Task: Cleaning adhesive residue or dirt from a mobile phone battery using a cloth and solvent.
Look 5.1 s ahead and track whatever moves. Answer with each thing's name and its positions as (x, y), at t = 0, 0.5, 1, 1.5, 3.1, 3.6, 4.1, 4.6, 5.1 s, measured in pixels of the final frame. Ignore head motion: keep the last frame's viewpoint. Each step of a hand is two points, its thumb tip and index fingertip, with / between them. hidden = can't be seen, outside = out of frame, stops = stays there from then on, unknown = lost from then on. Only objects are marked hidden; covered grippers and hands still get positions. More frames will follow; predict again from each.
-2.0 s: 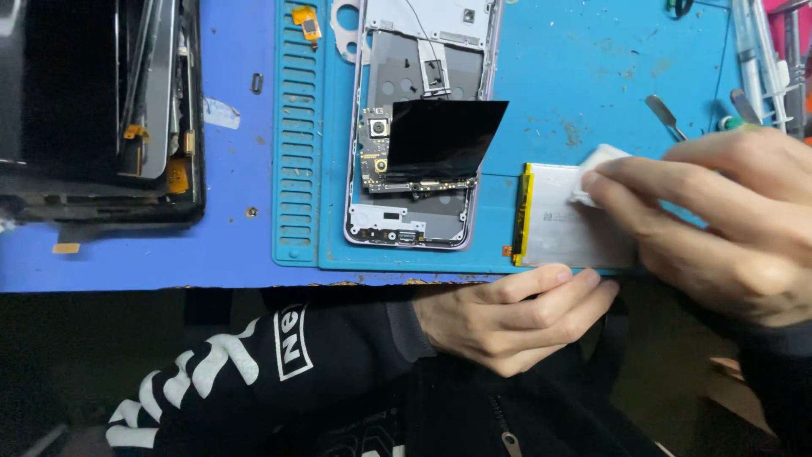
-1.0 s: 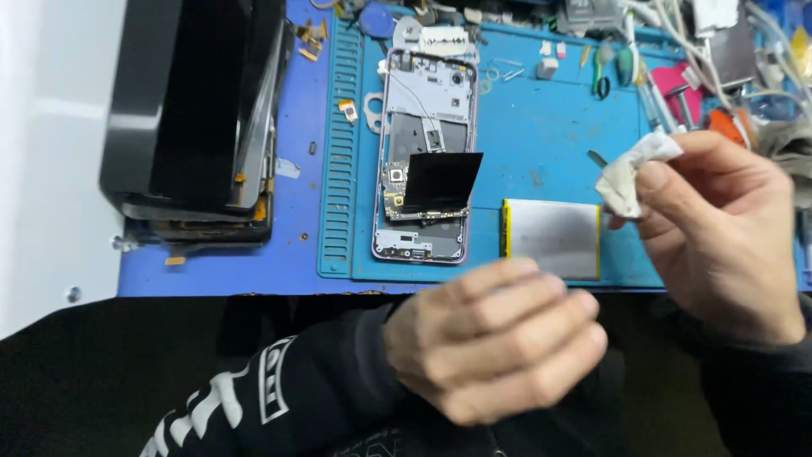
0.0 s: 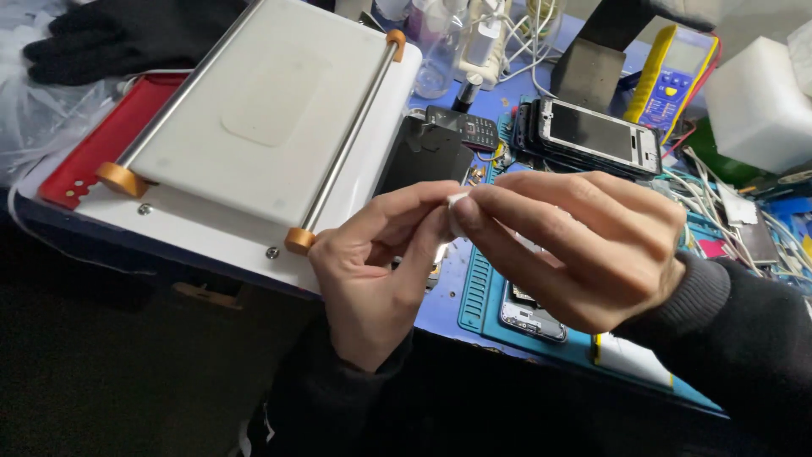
small white cleaning cloth: (457, 209) (493, 223) (480, 222) (508, 225) (515, 207) (628, 337) (658, 323) (633, 315) (633, 318)
clear plastic solvent spray bottle: (433, 53) (433, 53) (452, 25) (678, 347) (431, 87) (431, 87) hidden hidden hidden
left hand: (446, 212)/(448, 183) (469, 231)/(469, 199) (462, 231)/(469, 217) (498, 237)/(494, 249) (496, 229)/(512, 224) (596, 342)/(610, 337) (619, 364)/(631, 347) (617, 366)/(623, 351) (615, 378)/(617, 361)
right hand: (491, 227)/(460, 200) (513, 27)/(510, 6) outside (678, 297)/(659, 228) unknown

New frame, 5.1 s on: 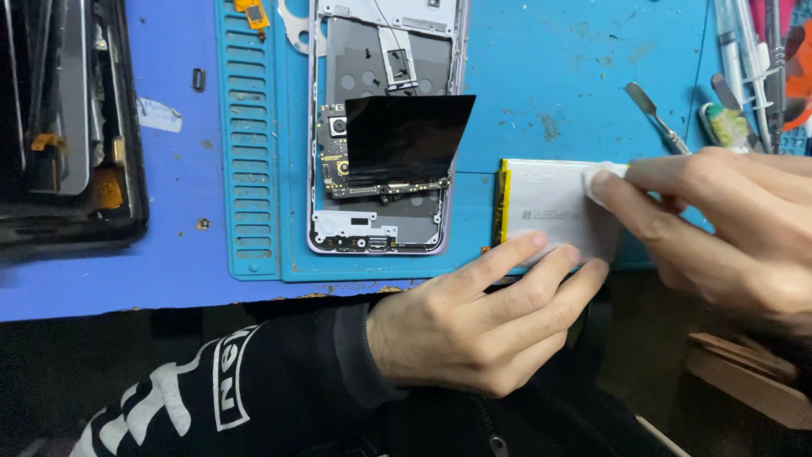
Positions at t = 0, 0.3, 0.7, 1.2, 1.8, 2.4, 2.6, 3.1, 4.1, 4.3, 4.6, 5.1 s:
small white cleaning cloth: (599, 182) (609, 184) (578, 176) (593, 186) (600, 185) (561, 177) (570, 177) (564, 174) (562, 174) (572, 175) (543, 173) (533, 180)
right hand: (654, 226)/(593, 179) (659, 223)/(597, 184) (656, 219)/(593, 183) (655, 219)/(604, 189) (642, 207)/(614, 182) (645, 217)/(590, 180) (647, 219)/(604, 191) (633, 213)/(590, 183) (655, 202)/(605, 176) (639, 213)/(589, 183) (628, 233)/(570, 191) (618, 248)/(552, 193)

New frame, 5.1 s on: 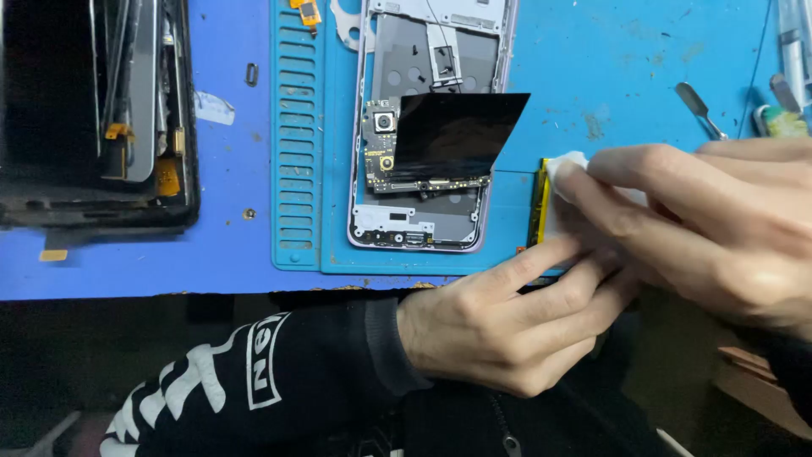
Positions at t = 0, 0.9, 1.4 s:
small white cleaning cloth: (566, 171) (571, 207) (580, 211)
right hand: (651, 245)/(587, 185) (640, 273)/(566, 197) (647, 270)/(576, 200)

